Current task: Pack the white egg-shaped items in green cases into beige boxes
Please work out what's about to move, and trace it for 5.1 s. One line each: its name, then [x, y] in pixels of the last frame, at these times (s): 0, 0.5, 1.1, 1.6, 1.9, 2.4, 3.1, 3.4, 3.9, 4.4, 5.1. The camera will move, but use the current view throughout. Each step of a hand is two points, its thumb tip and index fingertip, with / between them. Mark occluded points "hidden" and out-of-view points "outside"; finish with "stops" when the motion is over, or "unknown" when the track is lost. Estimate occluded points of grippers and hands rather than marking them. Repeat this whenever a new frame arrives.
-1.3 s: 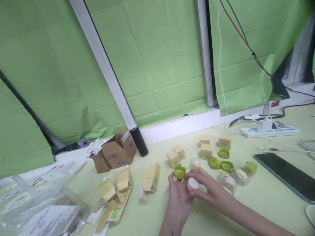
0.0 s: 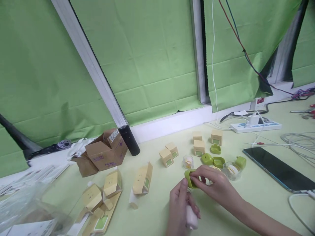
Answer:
green case lid: [191, 178] [193, 178] [192, 187] [199, 188] [194, 187] [196, 181] [196, 191] [201, 192] [195, 193] hidden hidden
white egg-shaped item: [191, 218] [187, 216] [185, 216] [185, 215] [181, 189] [180, 184] [188, 189] [193, 189] [187, 189] [186, 192] [188, 192]
left hand: [187, 178]/[193, 188] [186, 179]/[192, 184] [193, 186]/[191, 190] [185, 180]/[187, 184] [176, 179]/[177, 175] [173, 175]/[179, 178] [181, 180]/[182, 186] [187, 183]/[191, 186] [191, 187]/[190, 186] [194, 187]/[187, 187] [193, 189]/[190, 188]
right hand: [193, 177]/[189, 182] [194, 178]/[191, 183] [198, 192]/[189, 178] [199, 203]/[192, 180] [192, 196]/[187, 177] [193, 189]/[189, 171] [197, 195]/[186, 179] [197, 196]/[191, 184] [199, 205]/[189, 184] [200, 194]/[192, 194] [199, 193]/[194, 195]

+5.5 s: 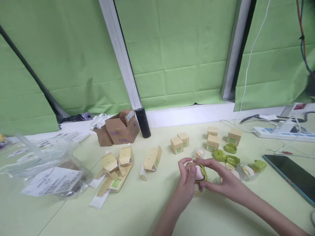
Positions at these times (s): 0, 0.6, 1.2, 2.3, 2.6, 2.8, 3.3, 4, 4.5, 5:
green case lid: [202, 174] [197, 184] [196, 183] hidden hidden hidden hidden hidden hidden hidden
beige box with green label: [153, 159] [153, 159] [162, 156] [188, 165] [188, 165] [188, 165] [200, 177] [199, 178] [182, 150] [183, 148]
clear plastic case cup: hidden hidden hidden hidden hidden hidden hidden hidden [226, 188] [221, 181]
beige box with green label: [110, 163] [110, 163] [110, 163] [110, 163] [110, 163] [110, 163] [110, 163] [110, 163] [110, 163] [127, 159]
left hand: [189, 163]/[193, 162] [201, 204]/[191, 178] [164, 155]/[157, 144] [184, 162]/[187, 164] [184, 162]/[186, 165] [186, 163]/[187, 165] [201, 189]/[192, 172] [200, 189]/[194, 167] [184, 155]/[180, 146] unknown
right hand: [203, 181]/[200, 165] [202, 193]/[188, 177] [201, 192]/[189, 175] [203, 180]/[197, 159] [200, 183]/[190, 177] [200, 180]/[189, 173] [201, 165]/[196, 160] [198, 165]/[194, 164] [210, 168]/[207, 165] [204, 178]/[199, 174]

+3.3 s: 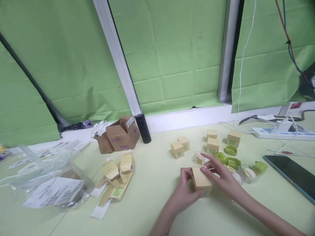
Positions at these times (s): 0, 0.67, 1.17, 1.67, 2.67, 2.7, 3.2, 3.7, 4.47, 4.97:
beige box with green label: [202, 181] [201, 182] [183, 155] [184, 153] stops
green case lid: [220, 157] [220, 157] [220, 157] [220, 157] [220, 157] [220, 157] [220, 157] [218, 157] [191, 171] [190, 165]
white egg-shaped item: hidden hidden hidden hidden [210, 169] [211, 168] [213, 190] [215, 183] [218, 173] [218, 172]
clear plastic case cup: hidden hidden [229, 192] [224, 185] [212, 172] [211, 170] [199, 175] [203, 183] [205, 188] [205, 188]
beige box with green label: [111, 170] [111, 170] [111, 170] [130, 166] [162, 158] stops
left hand: [204, 194]/[194, 176] [203, 194]/[195, 171] [185, 160]/[181, 150] unknown
right hand: [203, 169]/[198, 164] [199, 169]/[196, 168] [211, 172]/[209, 169] [206, 182]/[201, 179] [216, 166]/[205, 165] [216, 164]/[205, 165] [206, 175]/[205, 180] [218, 153]/[220, 151] [210, 166]/[204, 163] unknown

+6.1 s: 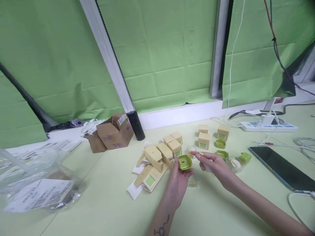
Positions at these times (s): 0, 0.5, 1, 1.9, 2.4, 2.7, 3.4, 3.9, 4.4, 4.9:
green case lid: [185, 163] [191, 166] [191, 168] [190, 168] [194, 165] [185, 159] [186, 172] [185, 172] [184, 173] [183, 174]
white egg-shaped item: [207, 167] [211, 163] [205, 171] [206, 169] [205, 169] [202, 153] [193, 169] [193, 173] [190, 175] [189, 173]
left hand: [178, 158]/[187, 158] [185, 162]/[194, 163] [187, 162]/[194, 171] [193, 170]/[185, 172] [188, 165]/[187, 156] [180, 159]/[185, 156] [185, 160]/[196, 165] [185, 162]/[194, 168] [183, 163]/[193, 168] [184, 164]/[192, 166]
right hand: [196, 154]/[191, 157] [195, 162]/[195, 162] [195, 167]/[192, 171] [193, 173]/[188, 154] [195, 173]/[193, 154] [201, 152]/[199, 146] [192, 176]/[187, 163] [190, 176]/[182, 168] [190, 178]/[179, 169] [188, 177]/[178, 168]

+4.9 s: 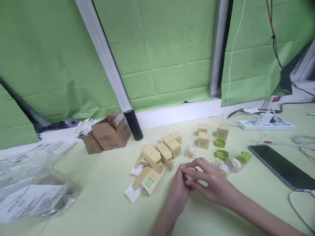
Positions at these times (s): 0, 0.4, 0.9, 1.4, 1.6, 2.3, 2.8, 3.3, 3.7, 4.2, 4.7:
green case lid: [185, 176] [189, 177] [187, 177] [184, 177] [182, 174] [182, 173] [182, 173] [195, 162] [192, 173] [193, 176] [200, 149]
white egg-shaped item: [191, 174] [189, 172] [188, 175] [190, 176] [188, 172] [185, 171] [187, 173] [190, 165] hidden hidden hidden
beige box with green label: [152, 155] [152, 155] [152, 155] [152, 155] [152, 155] [152, 155] [152, 155] [152, 155] [152, 155] [141, 138] [190, 168]
left hand: [185, 165]/[193, 167] [188, 165]/[188, 165] [196, 171]/[190, 172] [200, 173]/[193, 175] [194, 170]/[191, 169] [192, 167]/[187, 167] [194, 168]/[188, 171] [174, 158]/[179, 158] [154, 150]/[146, 150] [140, 143]/[131, 140] [189, 174]/[181, 155]
right hand: [190, 180]/[179, 170] [196, 175]/[188, 167] [199, 178]/[198, 178] [202, 180]/[200, 182] [200, 178]/[197, 175] [197, 175]/[189, 167] [198, 178]/[196, 177] [195, 173]/[188, 157] [198, 182]/[190, 173] [199, 183]/[190, 176] [199, 154]/[196, 147]

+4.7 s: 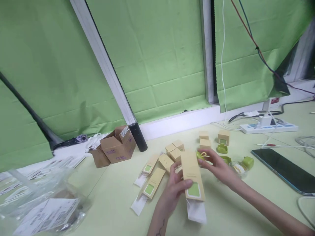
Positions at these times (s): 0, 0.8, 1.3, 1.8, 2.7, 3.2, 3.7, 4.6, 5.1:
beige box with green label: [192, 176] [183, 170] [182, 169] [194, 181] [197, 184] [198, 185] [200, 163] [206, 147] [206, 147]
white egg-shaped item: hidden hidden hidden hidden hidden hidden hidden [201, 174] [219, 184]
clear plastic case cup: [225, 176] [225, 176] [225, 176] [225, 176] [225, 176] [225, 176] [225, 176] [202, 176] [212, 171]
left hand: [190, 181]/[183, 164] [183, 169]/[183, 164] [181, 169]/[181, 165] [201, 190]/[191, 171] [205, 195]/[191, 176] [204, 196]/[192, 177] [196, 195]/[184, 169] [192, 182]/[191, 173] [234, 151]/[233, 149]
right hand: [199, 161]/[197, 154] [204, 192]/[193, 165] [199, 186]/[192, 188] [196, 171]/[192, 164] [194, 171]/[195, 172] [194, 171]/[196, 174] [204, 169]/[198, 155] [207, 171]/[201, 171] [208, 160]/[204, 176]

